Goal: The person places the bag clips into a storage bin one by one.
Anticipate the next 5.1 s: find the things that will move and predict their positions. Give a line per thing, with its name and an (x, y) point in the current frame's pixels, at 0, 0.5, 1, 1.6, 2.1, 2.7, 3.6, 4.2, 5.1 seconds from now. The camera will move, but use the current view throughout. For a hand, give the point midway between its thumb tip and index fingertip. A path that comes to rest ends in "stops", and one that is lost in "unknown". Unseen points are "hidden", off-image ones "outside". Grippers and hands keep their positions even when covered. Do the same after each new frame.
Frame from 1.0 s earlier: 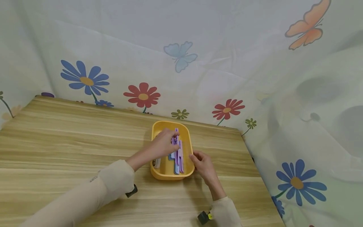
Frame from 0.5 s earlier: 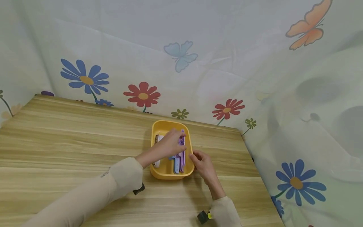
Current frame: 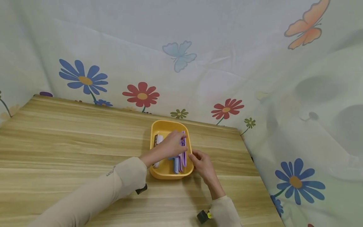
purple bag clip: (184, 148) (184, 150) (183, 156) stops
left hand: (184, 142) (184, 142) (182, 142) (178, 140) (169, 137) (154, 136) (126, 136) (98, 137) (75, 140)
right hand: (185, 152) (185, 153) (185, 152) (185, 152) (185, 148) (185, 148) (188, 149) (194, 151) (209, 156)

